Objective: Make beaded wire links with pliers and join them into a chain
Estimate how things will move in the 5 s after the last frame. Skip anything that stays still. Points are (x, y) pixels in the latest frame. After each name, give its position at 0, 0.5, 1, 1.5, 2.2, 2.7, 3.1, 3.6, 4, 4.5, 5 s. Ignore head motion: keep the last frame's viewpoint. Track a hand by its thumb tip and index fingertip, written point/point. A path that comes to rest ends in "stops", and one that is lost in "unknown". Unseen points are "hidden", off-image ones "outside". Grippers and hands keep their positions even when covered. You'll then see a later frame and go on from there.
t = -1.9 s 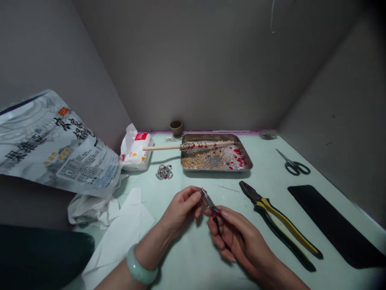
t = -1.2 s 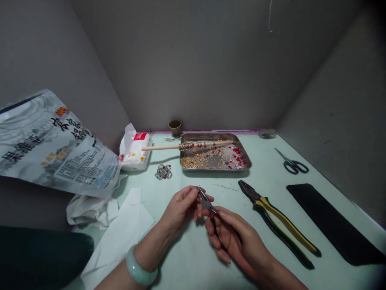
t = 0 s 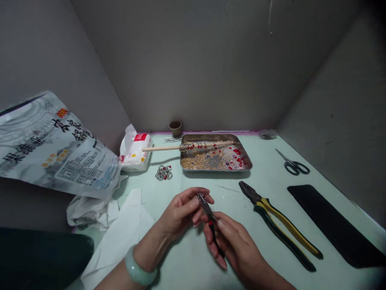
small beaded wire link piece: (198, 197) (196, 199) (197, 195) (195, 193) (196, 191) (196, 192) (196, 191) (198, 192) (193, 190) (194, 191) (195, 193)
left hand: (200, 200)/(207, 193) (202, 203)/(201, 195) (203, 198)/(203, 193) (203, 194)/(204, 191) (201, 193)/(202, 187) (202, 193)/(202, 189) (201, 194)/(203, 188) (203, 195)/(206, 190) (200, 193)/(200, 187) (198, 192)/(194, 190) (198, 195)/(194, 194)
right hand: (215, 220)/(201, 221) (213, 227)/(201, 219) (214, 220)/(203, 215) (215, 211)/(204, 215) (212, 212)/(203, 215) (210, 214)/(203, 218) (211, 220)/(204, 217) (212, 217)/(204, 217) (214, 211)/(203, 214) (214, 213)/(206, 212) (213, 218)/(209, 208)

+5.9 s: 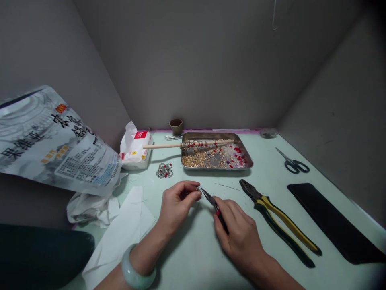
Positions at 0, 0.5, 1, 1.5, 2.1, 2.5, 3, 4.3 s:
small beaded wire link piece: (198, 188) (200, 192) (203, 196) (199, 196) stops
right hand: (216, 215)/(211, 198) (215, 217)/(208, 205) (215, 210)/(207, 204) (214, 214)/(207, 206) (215, 215)/(206, 206) (216, 212)/(207, 207) (216, 210)/(208, 205) (214, 215)/(207, 211)

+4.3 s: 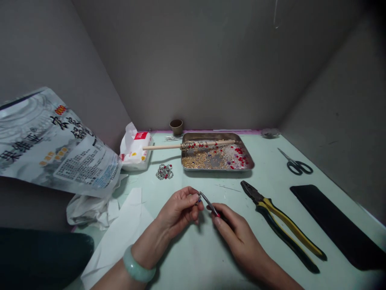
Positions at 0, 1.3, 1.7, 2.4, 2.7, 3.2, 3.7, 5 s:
left hand: (200, 196)/(198, 197) (208, 203)/(202, 198) (200, 191)/(199, 198) (200, 199)/(199, 202) (201, 199)/(203, 194) (200, 193)/(202, 198) (200, 195)/(204, 209) (202, 193)/(202, 202)
right hand: (214, 218)/(208, 214) (219, 221)/(212, 209) (218, 221)/(211, 210) (219, 224)/(210, 210) (220, 223)/(211, 208) (221, 220)/(212, 205) (220, 220)/(212, 205) (218, 222)/(211, 207)

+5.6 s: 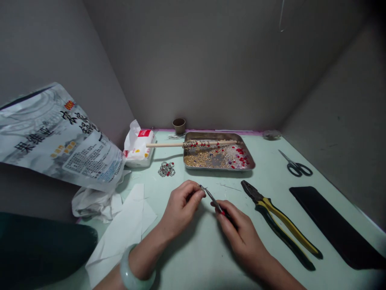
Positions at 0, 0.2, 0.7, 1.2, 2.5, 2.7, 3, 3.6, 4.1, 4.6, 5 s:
small black-handled needle-nose pliers: (219, 208) (220, 209) (221, 208) (223, 209) (227, 242) stops
large yellow and green pliers: (274, 213) (274, 213) (274, 213) (274, 213) (283, 223) (244, 226) (228, 193) (222, 192) (219, 193) stops
small beaded wire link piece: (203, 188) (203, 189) (203, 189) (198, 191) (204, 197) (202, 187) (197, 162) (201, 162) stops
left hand: (203, 191)/(204, 200) (203, 192)/(204, 200) (200, 187)/(203, 194) (202, 192)/(202, 188) (210, 197)/(209, 195) (209, 190)/(204, 187) (206, 166)/(202, 163) stops
right hand: (220, 216)/(212, 207) (221, 213)/(211, 209) (222, 210)/(211, 209) (223, 217)/(215, 206) (289, 220)/(265, 213) (242, 237)/(228, 227) (229, 207)/(215, 189) (217, 202)/(209, 182) (214, 200)/(207, 186) (212, 203)/(205, 197) (213, 201)/(207, 189)

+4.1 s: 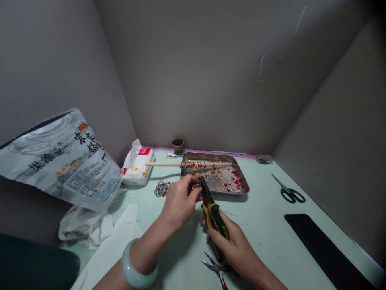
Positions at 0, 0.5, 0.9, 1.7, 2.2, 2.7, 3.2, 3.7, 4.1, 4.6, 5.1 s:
left hand: (200, 188)/(201, 186) (197, 188)/(198, 187) (199, 189)/(200, 187) (201, 189)/(203, 188) (201, 187)/(199, 188) (200, 188)/(200, 190) (201, 190)/(201, 193) (201, 191)/(198, 194) (199, 188)/(196, 191) (202, 188)/(199, 193) (203, 189)/(199, 194)
right hand: (209, 226)/(203, 210) (207, 229)/(200, 221) (208, 227)/(202, 213) (205, 227)/(203, 225) stops

